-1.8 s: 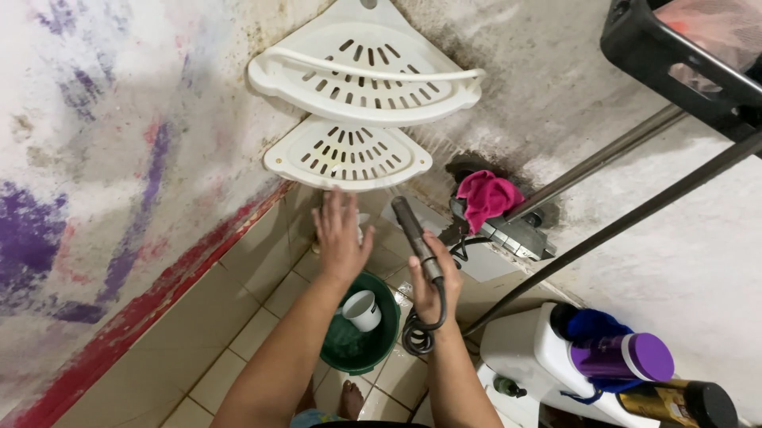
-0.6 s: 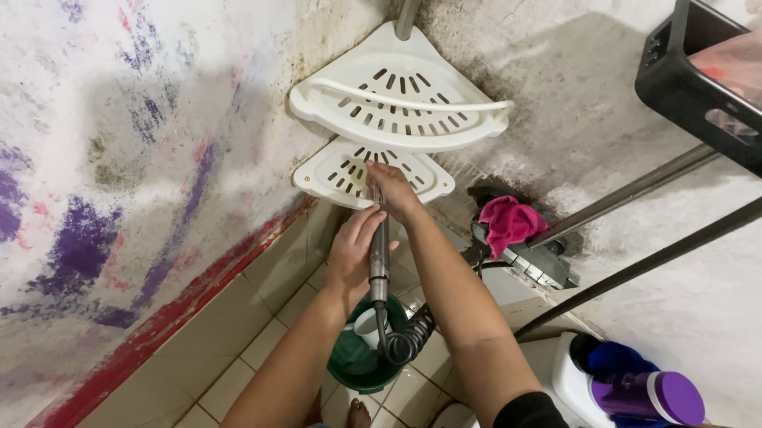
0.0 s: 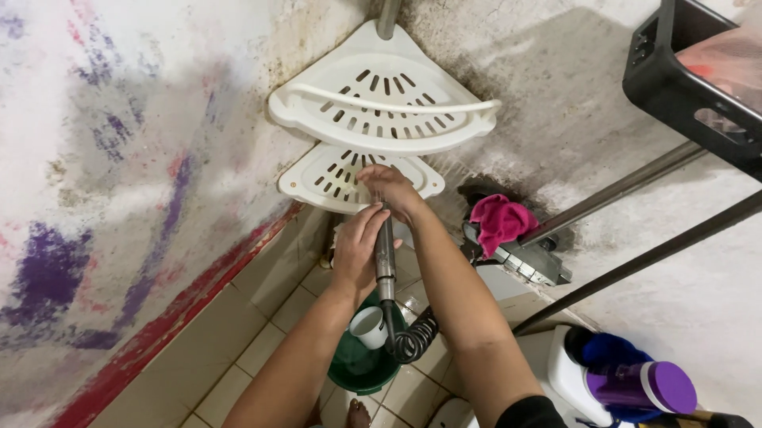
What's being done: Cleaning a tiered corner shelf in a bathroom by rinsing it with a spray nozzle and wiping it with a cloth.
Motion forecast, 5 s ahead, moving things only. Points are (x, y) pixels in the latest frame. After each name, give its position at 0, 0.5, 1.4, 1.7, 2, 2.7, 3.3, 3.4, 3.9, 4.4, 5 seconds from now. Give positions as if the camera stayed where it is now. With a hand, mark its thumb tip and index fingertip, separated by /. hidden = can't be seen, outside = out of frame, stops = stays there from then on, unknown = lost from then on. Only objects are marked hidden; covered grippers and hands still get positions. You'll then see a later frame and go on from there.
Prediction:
gray metal spray nozzle with coiled hose: (385, 247) (400, 246) (475, 235) (488, 236) (454, 234) (411, 224) (428, 215) (435, 213) (455, 237) (492, 247) (445, 248)
left hand: (399, 242)/(385, 212) (392, 232)/(391, 201) (398, 234)/(385, 202) (412, 239)/(403, 203) (398, 229)/(384, 198) (346, 217)/(319, 188) (359, 220)/(332, 191) (362, 222)/(336, 192) (381, 233)/(360, 200) (406, 248)/(390, 209) (382, 245)/(367, 207)
right hand: (367, 185)/(359, 179) (397, 263)/(393, 228) (473, 242)/(478, 227) (484, 241)/(493, 226) (455, 245)/(461, 229) (411, 236)/(417, 216) (426, 228)/(435, 208) (430, 227)/(443, 206) (451, 245)/(461, 228) (486, 252)/(498, 238) (445, 260)/(453, 241)

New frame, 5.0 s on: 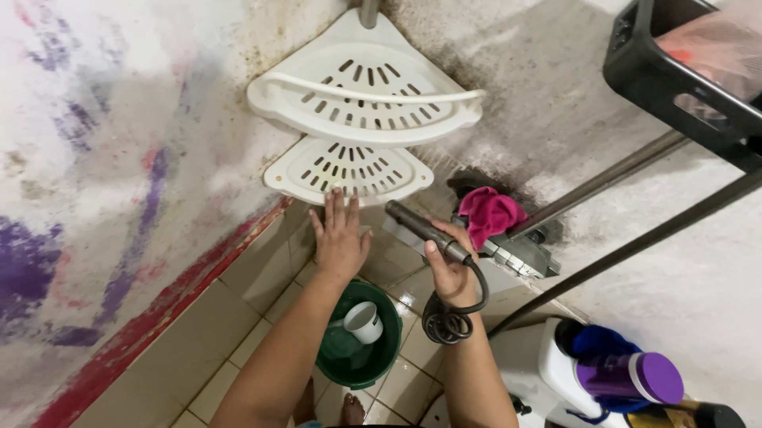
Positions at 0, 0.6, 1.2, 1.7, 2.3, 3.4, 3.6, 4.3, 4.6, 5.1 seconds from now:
gray metal spray nozzle with coiled hose: (427, 232) (396, 233) (383, 234) (452, 227) (510, 224) (463, 186) (445, 187) (443, 192) (511, 201) (533, 214)
left hand: (369, 232)/(353, 195) (331, 217)/(294, 188) (334, 224)/(294, 191) (347, 201)/(308, 162) (393, 188)/(369, 134) (342, 154)/(301, 102) (335, 152)/(286, 100) (350, 166)/(301, 113) (384, 179)/(354, 125) (417, 195)/(402, 141)
right hand: (428, 243)/(436, 225) (400, 244)/(404, 225) (381, 249)/(389, 229) (450, 253)/(469, 229) (500, 240)/(526, 218) (455, 208)/(479, 177) (443, 210)/(463, 174) (442, 214)/(460, 183) (502, 216)/(527, 192) (524, 230)/(549, 208)

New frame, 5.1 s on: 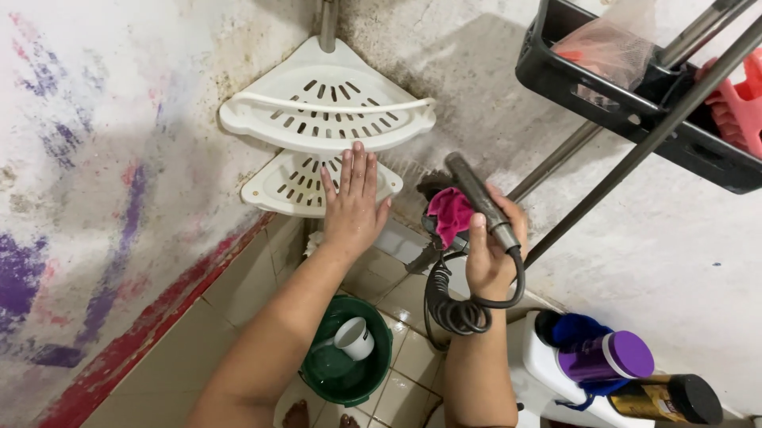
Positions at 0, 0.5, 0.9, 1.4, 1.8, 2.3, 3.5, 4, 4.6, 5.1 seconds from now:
gray metal spray nozzle with coiled hose: (482, 201) (444, 210) (409, 225) (411, 234) (429, 238) (427, 239) (370, 242) (380, 233) (429, 237) (436, 251)
left hand: (388, 202)/(368, 154) (374, 212)/(358, 167) (351, 221)/(328, 179) (343, 241)/(318, 205) (352, 246)/(329, 209) (353, 250)/(335, 213) (304, 242)/(272, 211) (320, 242)/(291, 206) (345, 244)/(322, 208) (361, 249)/(342, 214)
right hand: (476, 215)/(495, 195) (447, 227)/(456, 202) (407, 240)/(418, 219) (408, 244)/(419, 227) (426, 245)/(436, 229) (426, 247)/(433, 231) (380, 252)/(380, 233) (379, 248)/(389, 227) (426, 250)/(436, 232) (433, 262)/(442, 245)

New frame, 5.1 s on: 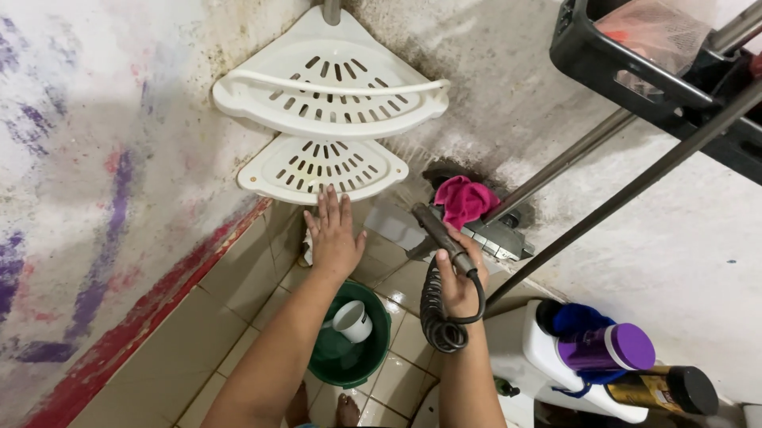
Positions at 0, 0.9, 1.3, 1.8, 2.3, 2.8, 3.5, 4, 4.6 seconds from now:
gray metal spray nozzle with coiled hose: (444, 239) (392, 243) (378, 238) (376, 233) (413, 231) (442, 235) (393, 236) (367, 229) (413, 231)
left hand: (363, 233)/(343, 195) (344, 235)/(320, 197) (325, 226)/(294, 193) (313, 225)/(277, 192) (334, 230)/(304, 194) (361, 236)/(337, 198) (331, 230)/(305, 196) (315, 228)/(284, 193) (346, 237)/(321, 201)
right hand: (441, 251)/(451, 233) (395, 258)/(399, 238) (381, 253)/(386, 230) (377, 250)/(385, 227) (409, 245)/(421, 226) (437, 246)/(450, 226) (403, 252)/(406, 229) (372, 246)/(378, 225) (417, 243)/(424, 224)

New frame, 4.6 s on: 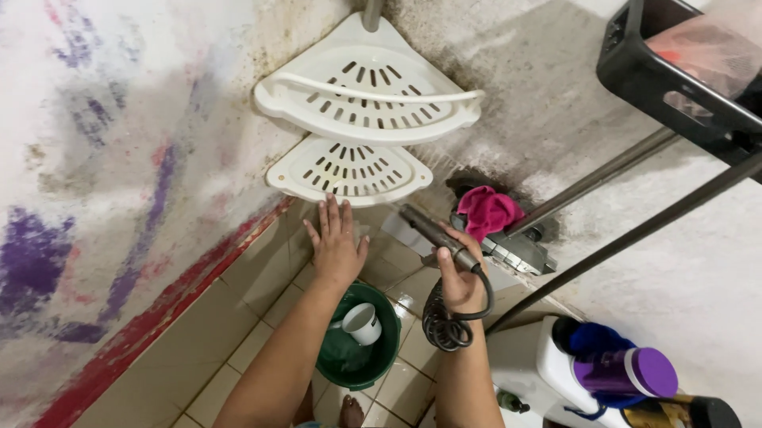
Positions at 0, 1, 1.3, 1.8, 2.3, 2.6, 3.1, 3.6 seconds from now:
gray metal spray nozzle with coiled hose: (438, 238) (455, 246) (456, 249) (441, 257) (390, 275) (380, 274) (412, 255) (413, 256)
left hand: (366, 238)/(344, 201) (381, 251)/(367, 213) (386, 259)/(372, 221) (383, 259)/(368, 223) (360, 260)/(336, 226) (352, 258)/(329, 222) (354, 242)/(326, 209) (358, 239)/(332, 202)
right hand: (442, 249)/(448, 231) (452, 256)/(463, 240) (452, 262)/(463, 246) (442, 272)/(449, 254) (392, 298)/(397, 276) (380, 297)/(385, 278) (408, 274)/(418, 256) (412, 272)/(419, 254)

